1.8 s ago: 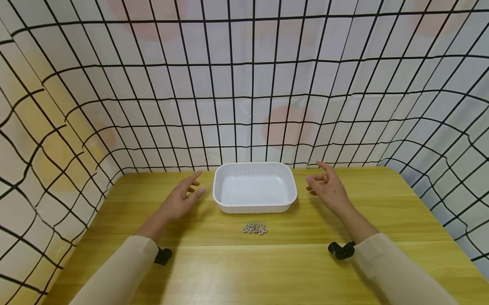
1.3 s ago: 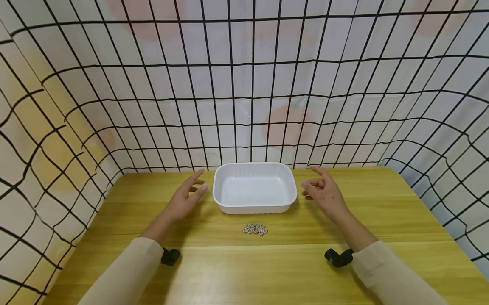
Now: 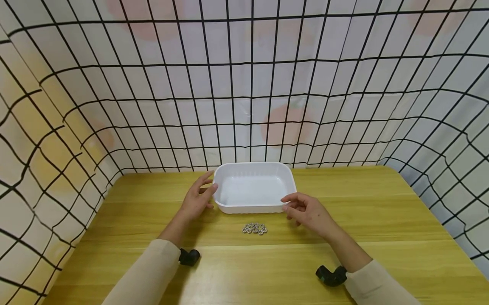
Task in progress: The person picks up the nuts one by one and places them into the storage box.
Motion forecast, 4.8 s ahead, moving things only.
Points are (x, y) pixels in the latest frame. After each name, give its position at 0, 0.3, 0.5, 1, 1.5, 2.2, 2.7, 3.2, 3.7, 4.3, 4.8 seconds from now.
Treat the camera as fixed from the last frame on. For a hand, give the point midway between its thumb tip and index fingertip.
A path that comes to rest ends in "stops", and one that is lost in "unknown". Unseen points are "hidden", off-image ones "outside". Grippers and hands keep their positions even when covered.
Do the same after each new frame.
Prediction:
small silver hex nut: (265, 230) (265, 230) (265, 230) (265, 230) (265, 230) (264, 229) (264, 230) (264, 231) (262, 224) (260, 201) (259, 185)
right hand: (286, 205) (282, 211) (279, 215) (272, 223) (268, 229) (267, 232) (267, 234) (268, 235) (266, 228) (265, 205) (263, 189)

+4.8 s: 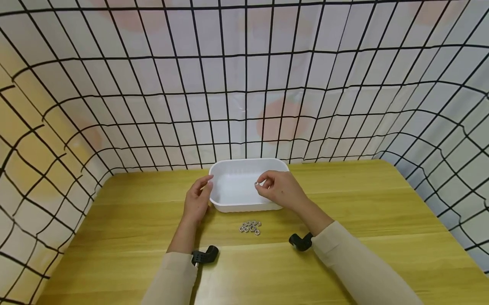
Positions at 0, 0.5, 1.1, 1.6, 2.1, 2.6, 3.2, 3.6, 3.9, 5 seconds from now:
small silver hex nut: (257, 184) (248, 178) (248, 177) (244, 181) stops
right hand: (260, 186) (252, 180) (252, 178) (252, 176) (252, 171) (252, 177) (254, 191) (257, 201) (258, 210) (263, 224)

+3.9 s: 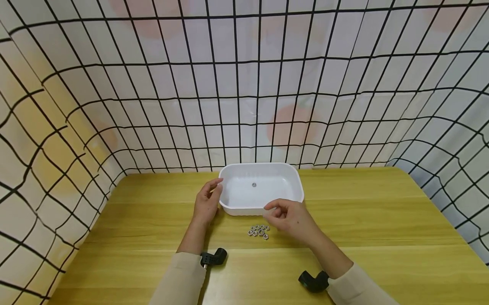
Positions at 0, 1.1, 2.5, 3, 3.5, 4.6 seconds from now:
small silver hex nut: (267, 228) (267, 228) (267, 227) (264, 226) (266, 214) (257, 184)
right hand: (267, 214) (271, 228) (268, 229) (266, 229) (268, 217) (260, 186)

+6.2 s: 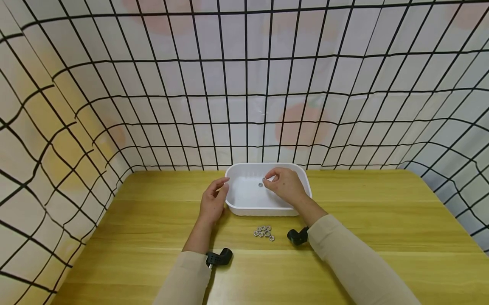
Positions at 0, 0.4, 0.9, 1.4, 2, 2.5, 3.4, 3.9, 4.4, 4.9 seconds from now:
small silver hex nut: (265, 179) hidden hidden hidden (279, 180) stops
right hand: (267, 180) (268, 177) (273, 170) (273, 179) (270, 199) (270, 220) (275, 239) stops

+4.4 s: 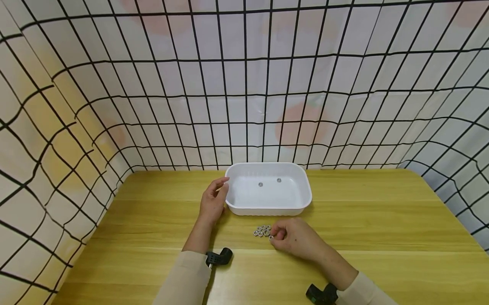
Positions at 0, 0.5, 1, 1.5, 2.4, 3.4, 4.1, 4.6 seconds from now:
small silver hex nut: (271, 237) (271, 233) (275, 220) (278, 203) (274, 179) (271, 176) hidden hidden
right hand: (274, 240) (274, 237) (278, 223) (282, 206) (277, 181) (273, 176) (277, 170) (277, 177)

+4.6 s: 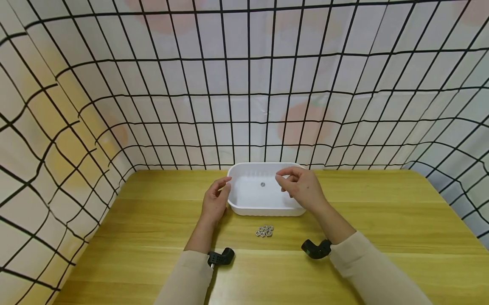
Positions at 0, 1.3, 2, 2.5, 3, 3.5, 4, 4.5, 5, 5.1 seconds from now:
small silver hex nut: (271, 228) (271, 228) (271, 228) (271, 228) (271, 230) (270, 228) (270, 221) (273, 207) (273, 196) (272, 193)
right hand: (279, 177) (277, 219) (275, 229) (273, 231) (273, 232) (272, 231) (273, 223) (276, 210) (276, 198) (275, 196)

